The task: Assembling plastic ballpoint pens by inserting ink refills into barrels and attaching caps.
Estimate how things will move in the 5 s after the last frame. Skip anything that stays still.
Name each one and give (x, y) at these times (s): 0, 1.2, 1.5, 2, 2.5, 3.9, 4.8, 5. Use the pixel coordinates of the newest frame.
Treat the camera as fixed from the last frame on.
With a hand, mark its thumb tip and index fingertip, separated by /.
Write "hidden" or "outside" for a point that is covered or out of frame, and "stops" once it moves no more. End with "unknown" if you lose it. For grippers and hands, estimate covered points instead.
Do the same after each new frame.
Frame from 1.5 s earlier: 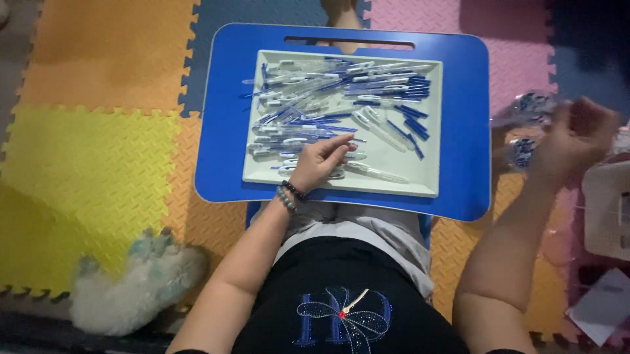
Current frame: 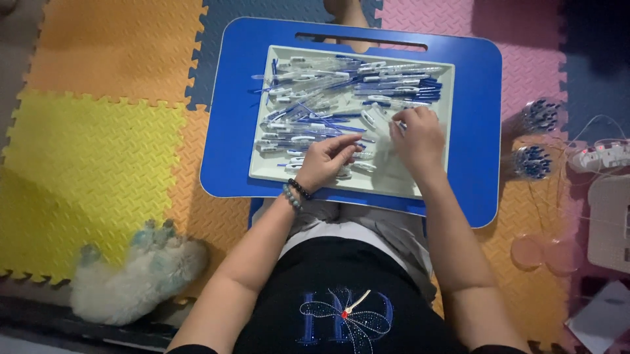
clear pen barrel with white clip: (392, 126) (358, 126) (361, 126) (357, 128) (355, 129) (360, 127) (360, 130) (364, 126)
thin blue ink refill: hidden hidden hidden hidden (356, 129) (367, 105) (362, 126) (365, 122)
right hand: (393, 125)/(396, 119) (373, 97)/(377, 83) (366, 103)/(374, 94) (374, 108)/(377, 102) (379, 141)/(368, 128) (368, 101)/(372, 65) (371, 108)/(371, 101) (379, 96)/(377, 92)

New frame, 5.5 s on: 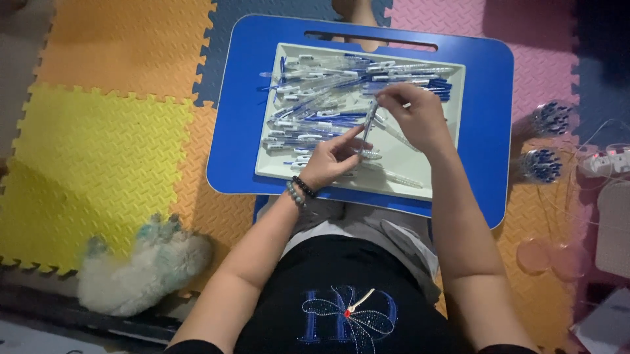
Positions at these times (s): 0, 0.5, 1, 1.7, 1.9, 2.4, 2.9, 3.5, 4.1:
clear pen barrel with white clip: (369, 122) (371, 121) (367, 122) (356, 128) (354, 128) (367, 132) stops
blue pen plunger cap: hidden hidden hidden (371, 146) (372, 142) (388, 100) (387, 99) (382, 103) (380, 102)
left hand: (360, 160)/(363, 125) (358, 158)/(365, 126) (359, 158)/(361, 125) (360, 151)/(356, 133) (359, 150)/(355, 134) (366, 158)/(366, 140) stops
right hand: (382, 100)/(381, 93) (388, 96)/(387, 92) (404, 106)/(402, 97) (367, 155)/(366, 140) (363, 148)/(370, 129) (393, 89)/(402, 78) (384, 92)/(394, 80) (382, 99)/(386, 86) (377, 102)/(385, 91)

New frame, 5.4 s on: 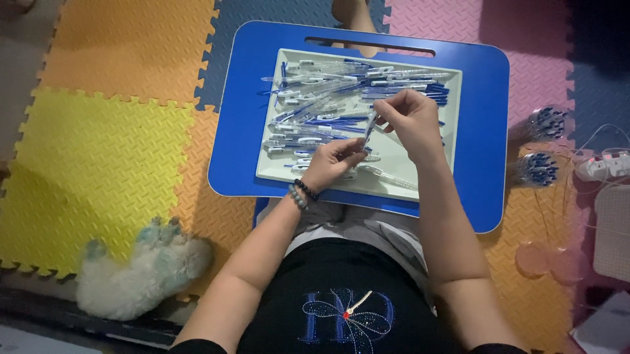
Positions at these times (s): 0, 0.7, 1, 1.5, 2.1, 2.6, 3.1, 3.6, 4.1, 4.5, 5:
clear pen barrel with white clip: (369, 131) (588, 106) (571, 122) hidden hidden hidden hidden hidden hidden hidden hidden
clear pen barrel with white clip: hidden hidden hidden hidden (384, 108) (340, 133) (362, 130) (366, 131) (367, 132) stops
left hand: (365, 157)/(365, 139) (359, 155)/(365, 138) (357, 155)/(364, 139) (358, 157)/(364, 140) (358, 151)/(362, 130) (354, 144)/(359, 135) (360, 151)/(360, 131) stops
right hand: (376, 106)/(382, 107) (616, 103)/(629, 99) (597, 118)/(602, 118) (515, 104)/(518, 97) (388, 123)/(392, 114) (372, 126)/(373, 120) (383, 106)/(382, 95) (377, 102)/(385, 94) (375, 112)/(380, 105) (380, 112)/(381, 107) (383, 113)/(382, 111)

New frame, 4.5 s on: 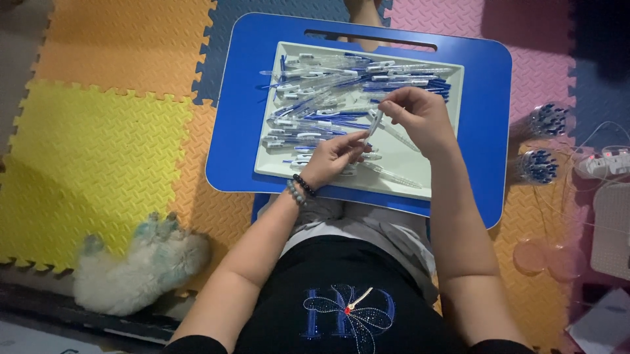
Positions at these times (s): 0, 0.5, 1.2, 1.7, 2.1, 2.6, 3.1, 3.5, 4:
clear pen barrel with white clip: (371, 129) (372, 130) (356, 122) (365, 124) (368, 124) (368, 124) (364, 129) stops
thin blue ink refill: hidden hidden (353, 114) (402, 77) (403, 67) (401, 70) (365, 127) hidden hidden
right hand: (383, 107)/(384, 101) (385, 107)/(385, 106) (374, 130)/(369, 118) (394, 97)/(431, 41) (387, 87)/(428, 34) (388, 91)/(425, 38) (381, 95)/(381, 102) (436, 121)/(438, 117) (416, 122)/(418, 117)

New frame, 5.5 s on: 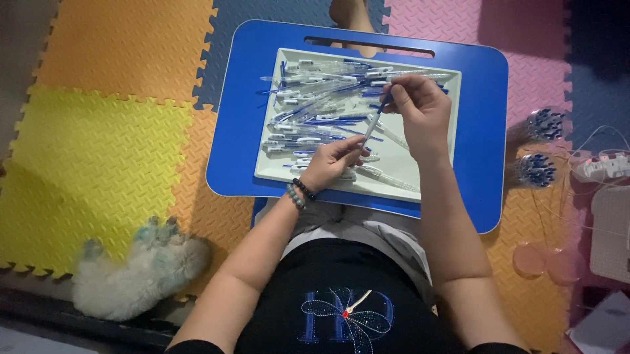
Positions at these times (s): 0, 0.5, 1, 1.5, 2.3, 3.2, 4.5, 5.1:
clear pen barrel with white clip: (368, 134) (367, 132) (366, 133) (365, 132) (364, 133) (450, 107) (474, 134) (474, 134)
clear pen barrel with white clip: (391, 136) (391, 136) (391, 136) (391, 136) (391, 136) (391, 136) (384, 129) (359, 123)
blue pen plunger cap: (385, 99) (384, 101) (382, 103) (380, 107) (376, 110) hidden hidden hidden
right hand: (396, 86)/(392, 80) (392, 88)/(393, 83) (388, 92)/(386, 86) (383, 98)/(385, 92) (381, 109)/(381, 107) (466, 85)/(468, 78) (389, 139)/(389, 127) (400, 123)/(400, 119)

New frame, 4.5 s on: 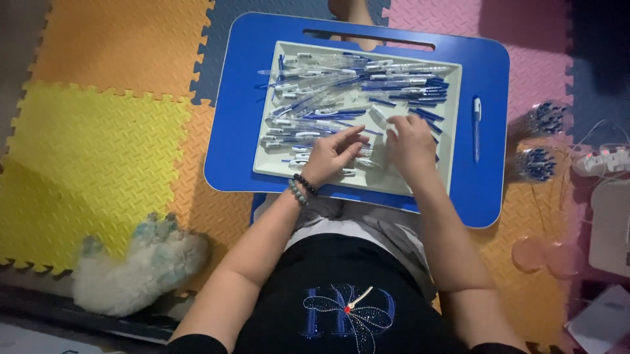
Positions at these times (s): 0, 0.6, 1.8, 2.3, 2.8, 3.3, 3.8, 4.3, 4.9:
clear pen barrel with white clip: (386, 124) (361, 117) (371, 126) (370, 124) (364, 121) (360, 119) (362, 121) (364, 125) (368, 124)
thin blue ink refill: (360, 128) (360, 128) (360, 128) (360, 128) (360, 128) (383, 125) (380, 124) (404, 88) (405, 85)
right hand: (390, 134)/(390, 122) (402, 117)/(401, 113) (391, 96)/(393, 93) (393, 94)/(394, 92) (387, 100)/(388, 100) (394, 135)/(396, 132) (402, 121)/(403, 117) (448, 64)/(461, 56) (432, 59)/(448, 50)

